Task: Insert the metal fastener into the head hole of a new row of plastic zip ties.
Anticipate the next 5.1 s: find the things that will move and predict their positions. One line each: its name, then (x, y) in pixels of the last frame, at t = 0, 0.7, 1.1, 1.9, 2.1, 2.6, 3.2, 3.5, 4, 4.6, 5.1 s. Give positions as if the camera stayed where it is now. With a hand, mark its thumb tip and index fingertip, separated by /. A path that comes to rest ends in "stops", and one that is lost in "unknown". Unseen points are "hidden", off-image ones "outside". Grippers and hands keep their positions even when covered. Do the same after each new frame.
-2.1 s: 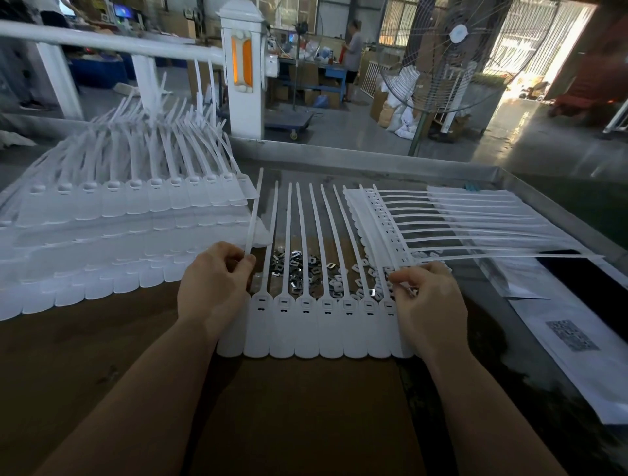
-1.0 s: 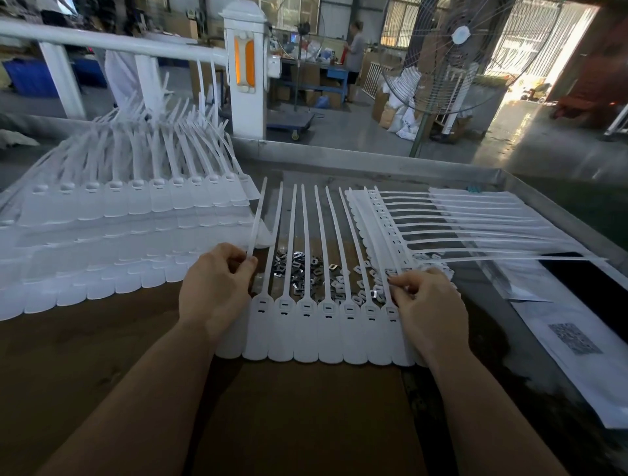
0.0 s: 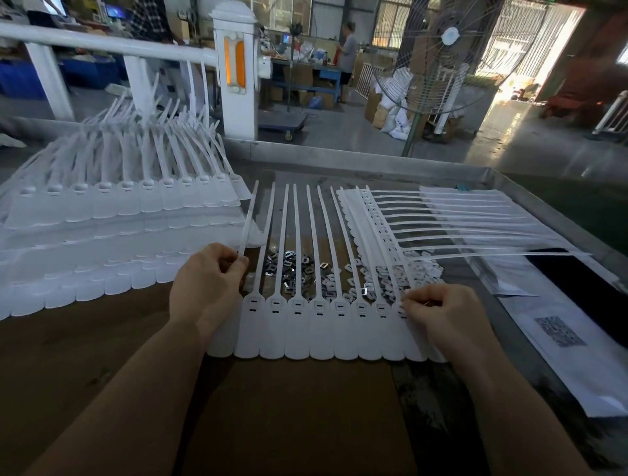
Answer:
right hand: (402, 297)/(398, 300) (400, 300)/(400, 299) (395, 303)/(401, 298) (404, 302)/(409, 303) (411, 295)/(411, 292) (427, 284)/(416, 275) (402, 278)/(395, 270) (411, 274)/(407, 274) (423, 276)/(411, 270) (438, 289)/(423, 287) (427, 296)/(423, 292)

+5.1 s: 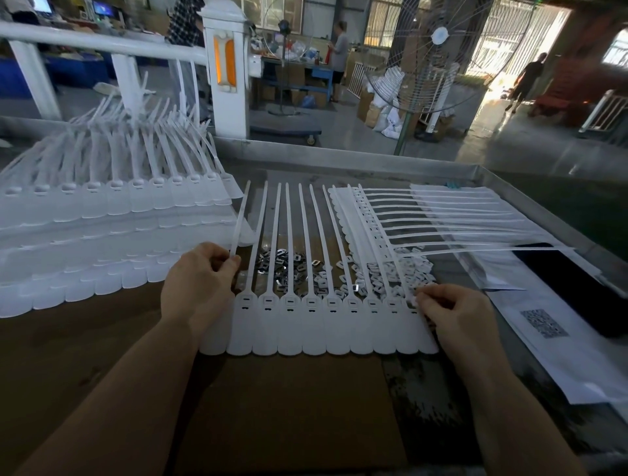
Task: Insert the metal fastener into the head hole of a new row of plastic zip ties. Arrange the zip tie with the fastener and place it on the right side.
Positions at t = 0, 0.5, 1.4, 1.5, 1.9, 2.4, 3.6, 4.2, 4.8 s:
row of white plastic zip ties: (312, 302) (311, 303) (311, 303) (311, 303) (311, 301) (310, 299) (316, 292) (317, 287) (319, 279)
left hand: (234, 252)/(231, 252) (235, 252)/(230, 254) (234, 252)/(232, 255) (235, 251)/(233, 254) (234, 248)/(231, 249) (230, 243)/(232, 245) (230, 241)/(240, 237) (228, 239)/(239, 232) (231, 234)/(254, 221)
right hand: (415, 291)/(411, 287) (409, 298)/(408, 297) (419, 285)/(412, 280) (414, 283)/(412, 279) (409, 279)/(408, 271) (400, 281)/(404, 269) (417, 281)/(410, 271) stops

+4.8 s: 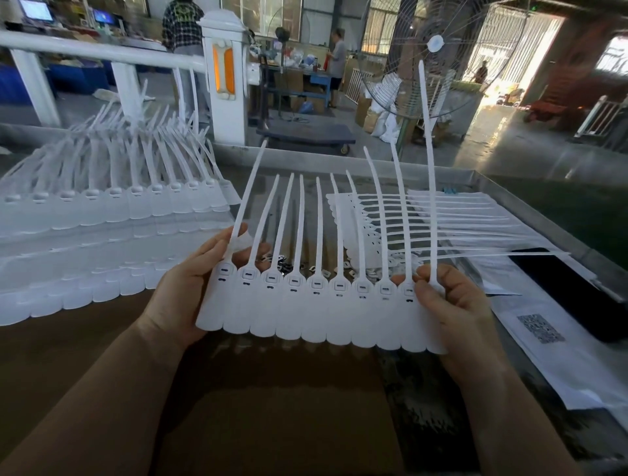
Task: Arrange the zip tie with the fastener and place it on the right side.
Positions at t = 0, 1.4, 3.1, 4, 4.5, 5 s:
row of white plastic zip ties: (318, 285) (393, 211) (385, 223) stops
left hand: (231, 240)/(253, 227) (240, 253)/(261, 244) (249, 263)/(264, 250) (179, 230)/(192, 208) (153, 217)/(149, 200) (141, 210)/(150, 192)
right hand: (414, 282)/(407, 274) (414, 243)/(415, 240) (371, 250)/(374, 254) (334, 269)/(325, 243) (323, 273)/(308, 255) (321, 274)/(308, 256)

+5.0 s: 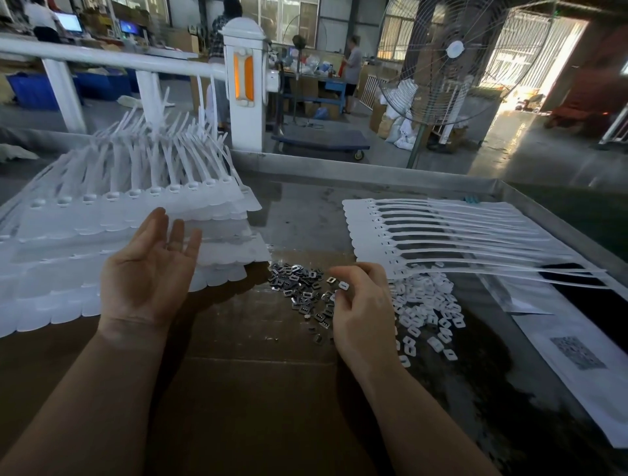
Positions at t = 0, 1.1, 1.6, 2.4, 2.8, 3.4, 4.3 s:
row of white plastic zip ties: (134, 195) (135, 177) (142, 193) (137, 205) (166, 212) (260, 243) (355, 261)
left hand: (164, 221)/(171, 201) (157, 196)/(153, 181) (170, 206)/(173, 202) (153, 228)/(164, 228) (203, 231)/(208, 232) (291, 287)/(295, 290) (256, 267)/(265, 262)
right hand: (341, 287)/(328, 269) (340, 290)/(328, 270) (341, 290)/(330, 273) (344, 289)/(331, 273) (348, 279)/(338, 264) (393, 238)/(381, 243) (439, 266)/(444, 261)

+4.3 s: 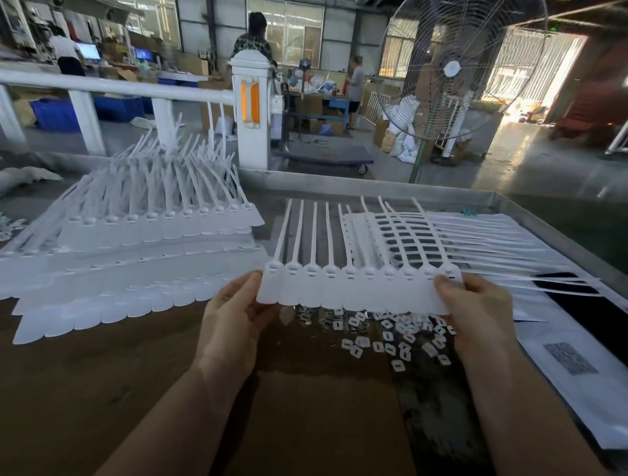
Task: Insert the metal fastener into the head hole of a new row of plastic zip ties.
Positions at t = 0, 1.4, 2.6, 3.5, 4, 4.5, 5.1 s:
row of white plastic zip ties: (353, 271) (347, 294) stops
small metal fastener: hidden hidden (303, 346) (304, 351) (330, 306) (316, 329) (319, 330)
left hand: (261, 277)/(269, 273) (273, 271)/(264, 278) (272, 276)/(263, 278) (273, 275)/(265, 278) (291, 277)/(290, 275) (306, 294)/(313, 288) (326, 332)/(327, 327)
right hand: (432, 275)/(438, 271) (340, 301)/(330, 296) (303, 345)/(299, 336) (300, 347)/(300, 341) (332, 299)/(331, 305) (336, 304)/(332, 303) (337, 309)/(331, 305)

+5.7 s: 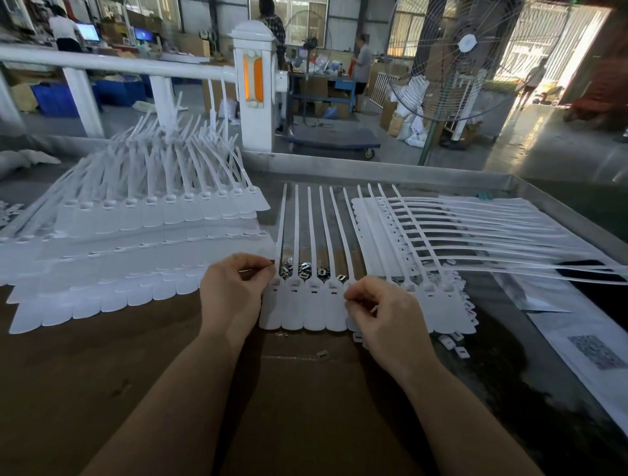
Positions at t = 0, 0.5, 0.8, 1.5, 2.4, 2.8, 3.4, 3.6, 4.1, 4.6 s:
small metal fastener: (272, 263) (270, 267) (274, 270) (273, 275) (275, 281) (275, 282) (275, 285) (276, 284) hidden hidden
left hand: (273, 264)/(273, 261) (269, 266)/(258, 248) (275, 269)/(264, 255) (273, 271)/(271, 262) (262, 271)/(273, 266) (257, 276)/(275, 271) (257, 274)/(276, 272) (258, 274)/(276, 273) (335, 340)/(336, 335) (336, 353)/(334, 350)

